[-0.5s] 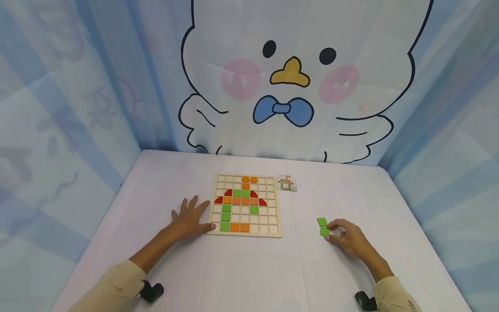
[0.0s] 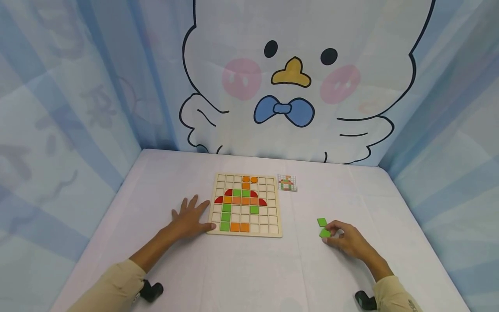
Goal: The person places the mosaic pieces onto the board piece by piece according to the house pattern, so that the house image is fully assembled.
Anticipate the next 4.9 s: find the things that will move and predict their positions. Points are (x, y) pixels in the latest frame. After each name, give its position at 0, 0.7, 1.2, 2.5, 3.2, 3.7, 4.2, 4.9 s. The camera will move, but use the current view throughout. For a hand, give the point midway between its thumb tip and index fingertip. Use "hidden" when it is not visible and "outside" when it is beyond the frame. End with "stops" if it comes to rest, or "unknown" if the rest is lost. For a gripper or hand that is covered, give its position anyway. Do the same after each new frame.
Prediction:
green square mosaic tile: (325, 234) (321, 232) (301, 224) (257, 217) stops
right hand: (325, 234) (316, 231) (299, 225) (258, 218) (256, 219) (268, 218) (311, 216) (322, 222)

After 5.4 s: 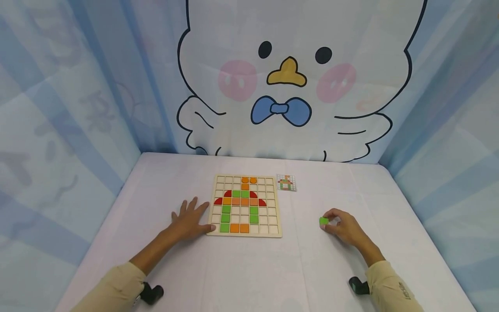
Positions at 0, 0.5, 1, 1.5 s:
green square mosaic tile: (324, 222) (324, 222) (305, 220) (278, 222)
right hand: (323, 221) (318, 221) (301, 221) (279, 222)

